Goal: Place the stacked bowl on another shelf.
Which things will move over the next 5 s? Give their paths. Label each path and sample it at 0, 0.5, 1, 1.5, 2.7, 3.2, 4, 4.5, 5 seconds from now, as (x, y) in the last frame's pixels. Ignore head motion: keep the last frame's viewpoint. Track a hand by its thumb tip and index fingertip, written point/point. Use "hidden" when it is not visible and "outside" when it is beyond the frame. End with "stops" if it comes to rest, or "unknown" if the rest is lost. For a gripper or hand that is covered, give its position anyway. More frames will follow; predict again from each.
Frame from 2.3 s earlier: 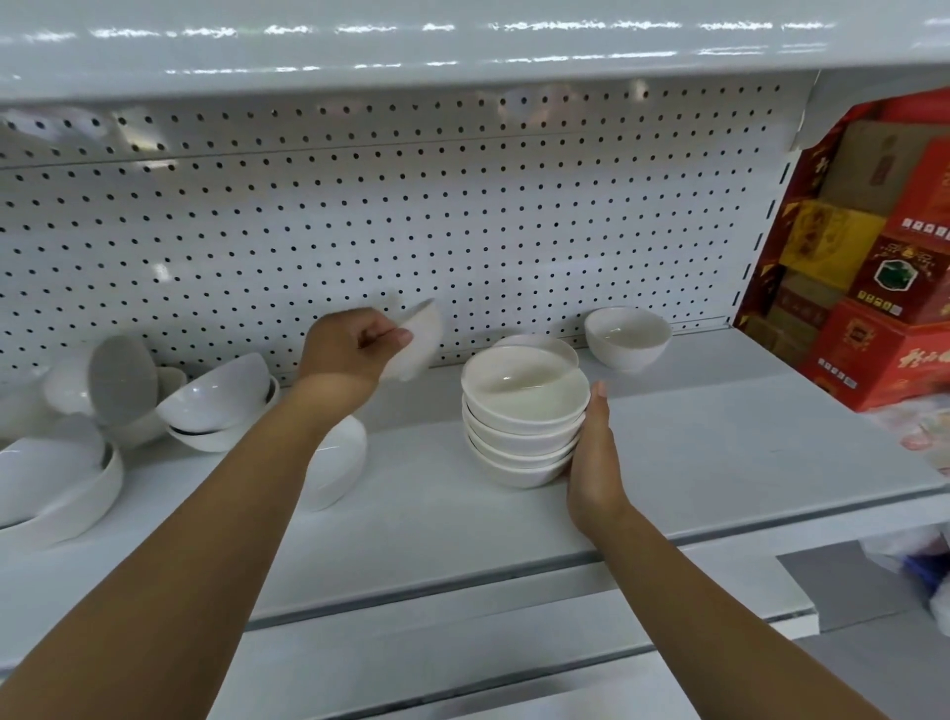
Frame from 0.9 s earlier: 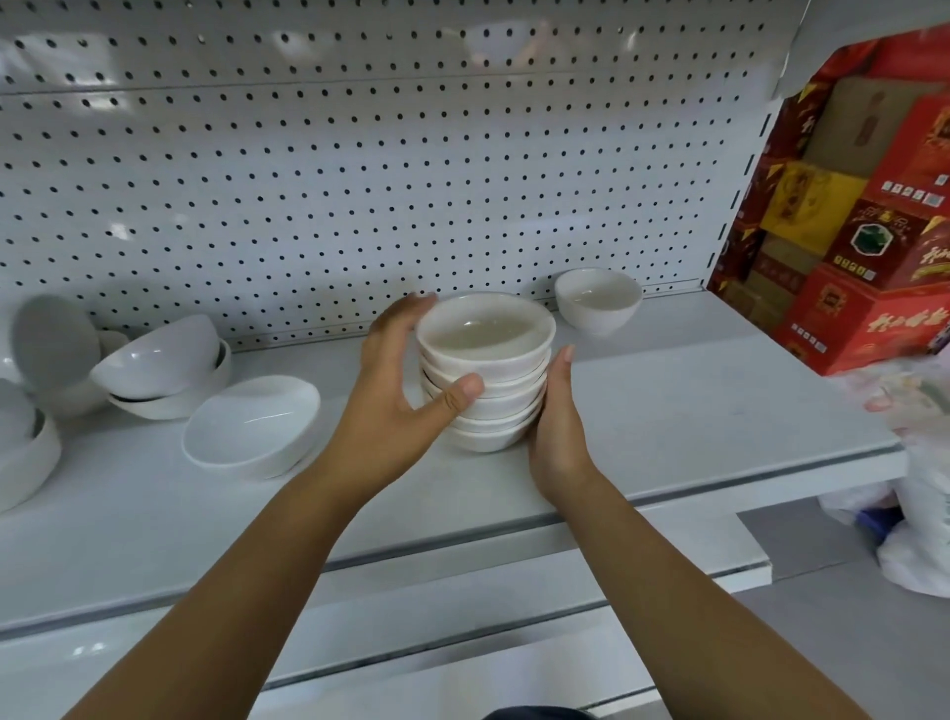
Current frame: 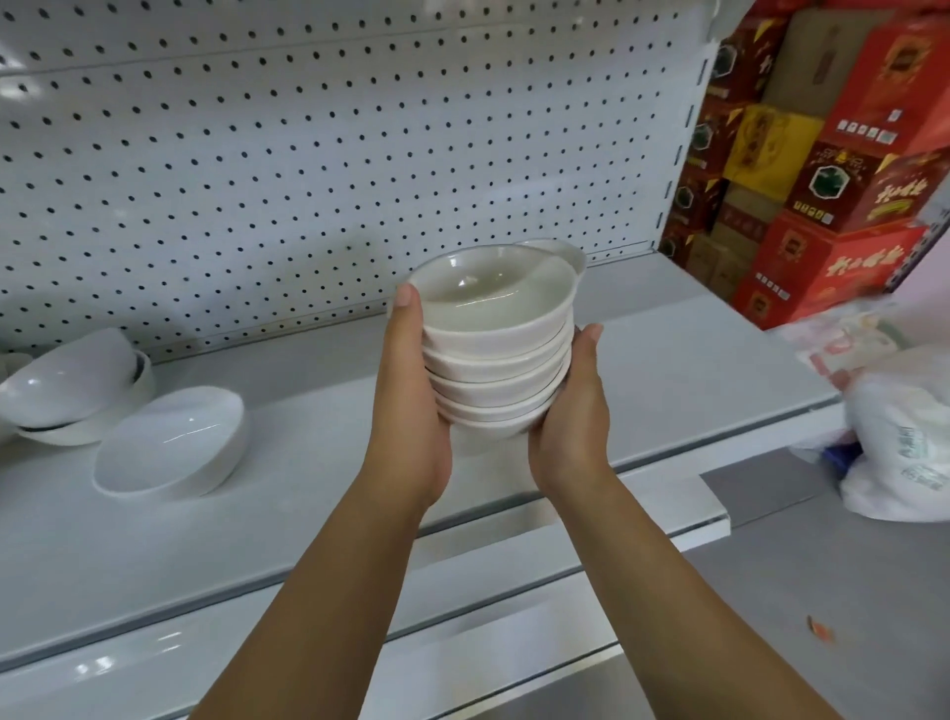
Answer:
cream ceramic bowl: (493, 297) outside outside outside outside outside outside outside outside
stack of cream bowls: (497, 386) outside outside outside outside outside outside outside outside
left hand: (412, 286)/(464, 282) outside outside outside outside outside outside outside outside
right hand: (588, 328)/(530, 312) outside outside outside outside outside outside outside outside

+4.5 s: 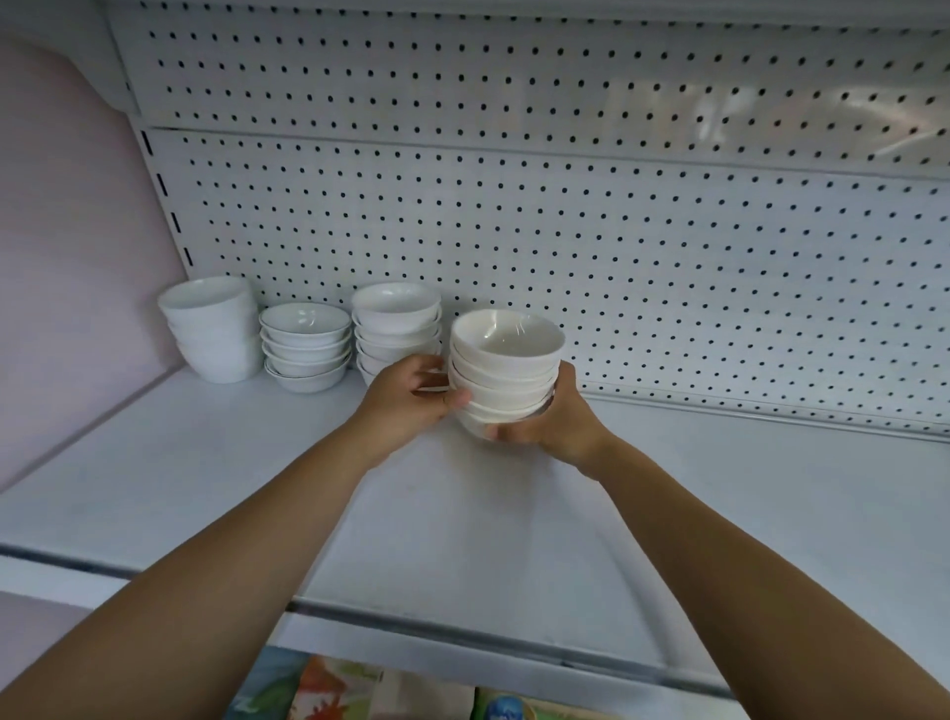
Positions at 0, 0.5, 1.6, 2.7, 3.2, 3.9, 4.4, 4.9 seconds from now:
cream ceramic bowl: (508, 341) (510, 320) (445, 374) hidden hidden hidden hidden hidden
stack of cream bowls: (503, 399) (507, 374) (442, 425) hidden hidden hidden hidden hidden
left hand: (468, 400)/(453, 367) (482, 373)/(475, 373) (176, 689)/(129, 595) unknown
right hand: (488, 447)/(511, 375) (501, 412)/(544, 350) (251, 674)/(304, 507) unknown

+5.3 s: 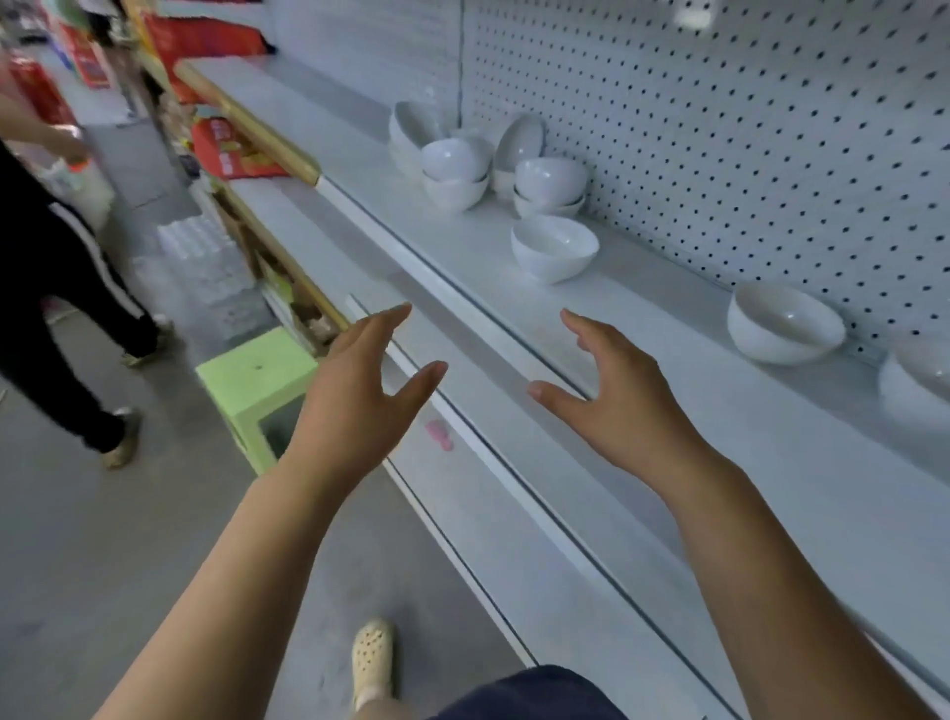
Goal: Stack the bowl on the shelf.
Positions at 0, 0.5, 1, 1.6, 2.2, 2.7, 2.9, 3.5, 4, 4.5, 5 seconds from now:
white ceramic bowl: (456, 157) (456, 157) (456, 157) (445, 164) (492, 142) (559, 235) (562, 248) (554, 236) stops
cream ceramic bowl: (456, 192) (456, 192) (456, 192) (448, 201) (475, 196) (484, 219) (481, 218) stops
white ceramic bowl: (551, 180) (551, 180) (551, 180) (551, 180) (551, 180) (551, 180) (551, 180) (551, 180) (541, 181) (553, 188) (589, 172)
left hand: (441, 363)/(405, 302) (377, 236)/(361, 203) (422, 192)/(403, 156) (439, 190)/(429, 161) (459, 199)/(448, 179) (454, 218)/(471, 187) (451, 213)/(471, 184) (446, 210)/(472, 185) (450, 206)/(461, 176) (451, 206)/(461, 176) (458, 212)/(467, 181)
right hand: (535, 382)/(564, 307) (431, 248)/(468, 215) (445, 152)/(469, 131) (451, 169)/(467, 160) (495, 174)/(503, 165) (556, 270)/(574, 272) (561, 279)/(580, 283) (555, 259)/(606, 252) (512, 167)/(582, 155) (524, 170)/(583, 174) (563, 147)/(619, 168)

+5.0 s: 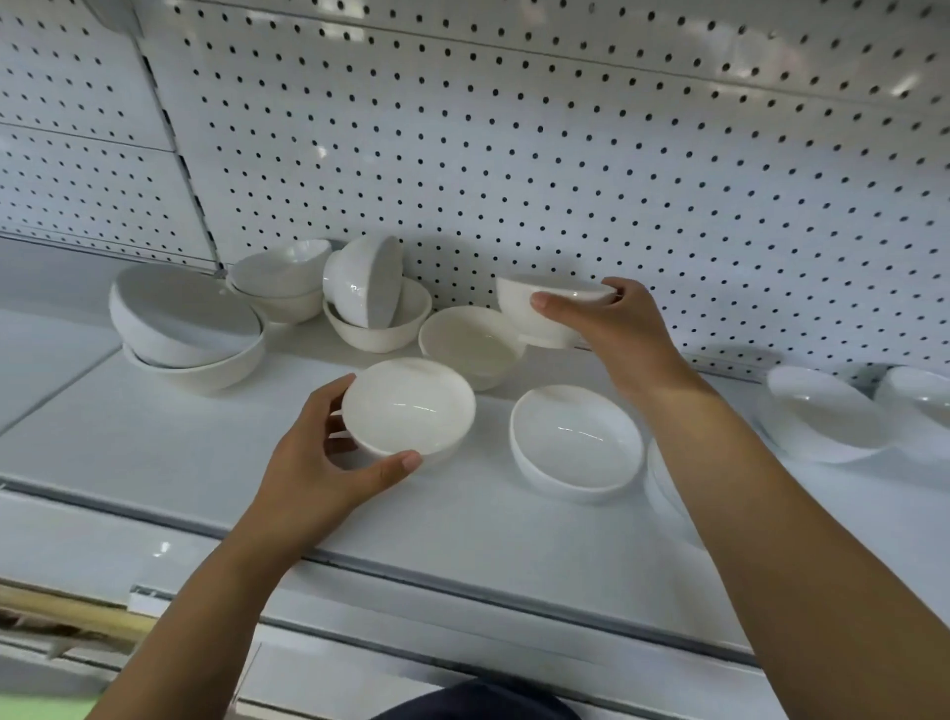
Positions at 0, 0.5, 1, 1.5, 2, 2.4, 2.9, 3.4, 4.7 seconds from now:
cream ceramic bowl: (408, 411) (420, 418) (418, 417) (388, 414) (339, 404) (343, 407) (342, 410) (327, 445) (305, 456)
white ceramic bowl: (552, 307) (582, 342) (586, 344) (572, 340) stops
cream ceramic bowl: (472, 346) (472, 346) (472, 346) (472, 346) (472, 346) (471, 346) (395, 324) (342, 390) (321, 400)
white ceramic bowl: (364, 281) (364, 281) (364, 281) (364, 281) (364, 281) (364, 281) (364, 281) (364, 281) (332, 263)
left hand: (416, 460)/(366, 377) (419, 474)/(382, 382) (418, 475)/(380, 379) (378, 471)/(357, 376) (311, 462)/(316, 370) (295, 397)/(311, 363) (263, 370)/(308, 368) (243, 360)/(311, 369) (220, 342)/(295, 357)
right hand: (531, 295)/(580, 289) (560, 361)/(586, 340) (578, 383)/(598, 342) (543, 320)/(604, 282) (417, 367)/(486, 308) (427, 363)/(493, 311) (331, 358)/(427, 263) (293, 443)/(361, 313) (316, 294)/(356, 301)

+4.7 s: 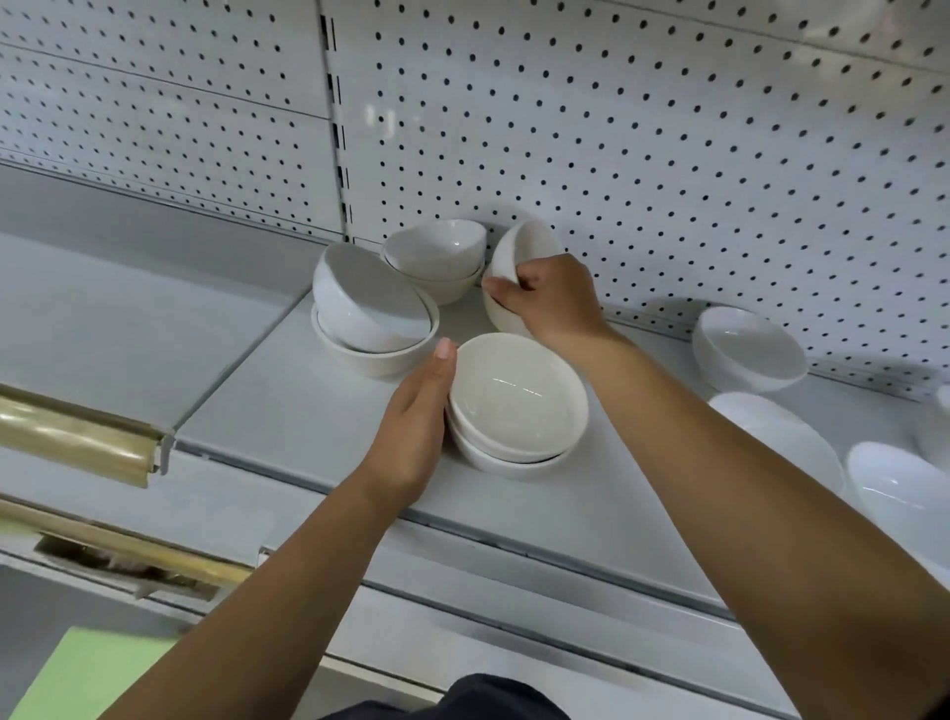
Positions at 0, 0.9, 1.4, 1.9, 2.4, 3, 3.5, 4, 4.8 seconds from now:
cream ceramic bowl: (512, 453) (508, 459) (486, 432) (486, 431) (497, 431) (511, 430) (512, 430) (508, 436) (514, 439)
cream ceramic bowl: (518, 396) (516, 399) (499, 386) (497, 385) (499, 384) (501, 383) (501, 382) (504, 402) (505, 416)
white ceramic bowl: (524, 255) (612, 300) (627, 391) (632, 393) (684, 406) stops
cream ceramic bowl: (505, 312) (505, 312) (505, 312) (505, 312) (505, 312) (520, 292) (541, 264) (525, 327) (515, 365)
left hand: (447, 336)/(492, 351) (513, 444)/(495, 351) (534, 459)/(485, 349) (524, 450)/(482, 347) (520, 451)/(482, 344) (520, 448)/(481, 339) (518, 450)/(482, 339) (527, 444)/(489, 340) (530, 438)/(487, 341)
right hand: (487, 283)/(542, 295) (629, 313)/(649, 352) (625, 402)/(676, 431) (611, 422)/(634, 425) (555, 305)/(585, 278) (493, 315)/(543, 259) (521, 262)/(567, 209) (518, 368)/(527, 244) (519, 400)/(489, 289)

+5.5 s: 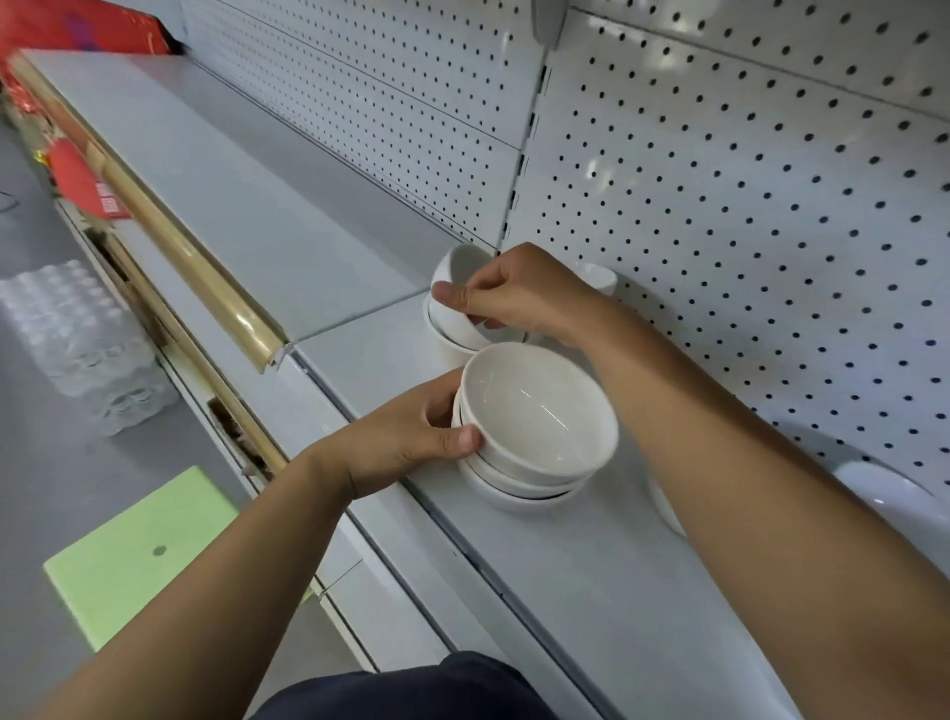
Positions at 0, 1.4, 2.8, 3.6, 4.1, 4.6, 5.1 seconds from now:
cream ceramic bowl: (520, 487) (511, 489) (506, 492) (414, 432) (381, 419) (365, 404) (399, 379)
cream ceramic bowl: (524, 465) (518, 468) (513, 471) (419, 416) (384, 400) (368, 385) (402, 363)
cream ceramic bowl: (537, 416) (535, 412) (533, 415) (431, 370) (394, 347) (378, 332) (408, 333)
white ceramic bowl: (466, 292) (537, 258) (629, 355) (647, 361) stops
cream ceramic bowl: (448, 341) (448, 341) (448, 341) (448, 341) (477, 312) (474, 253) (404, 250)
left hand: (508, 433)/(517, 378) (501, 428)/(517, 377) (492, 446)/(505, 372) (415, 451)/(412, 340) (384, 424)/(378, 319) (373, 407)/(362, 309) (414, 382)/(403, 295)
right hand: (423, 288)/(480, 312) (565, 240)/(575, 281) (606, 391)/(655, 401) (530, 330)/(535, 313) (484, 358)/(506, 356) (514, 276)/(520, 294) (455, 283)/(475, 292)

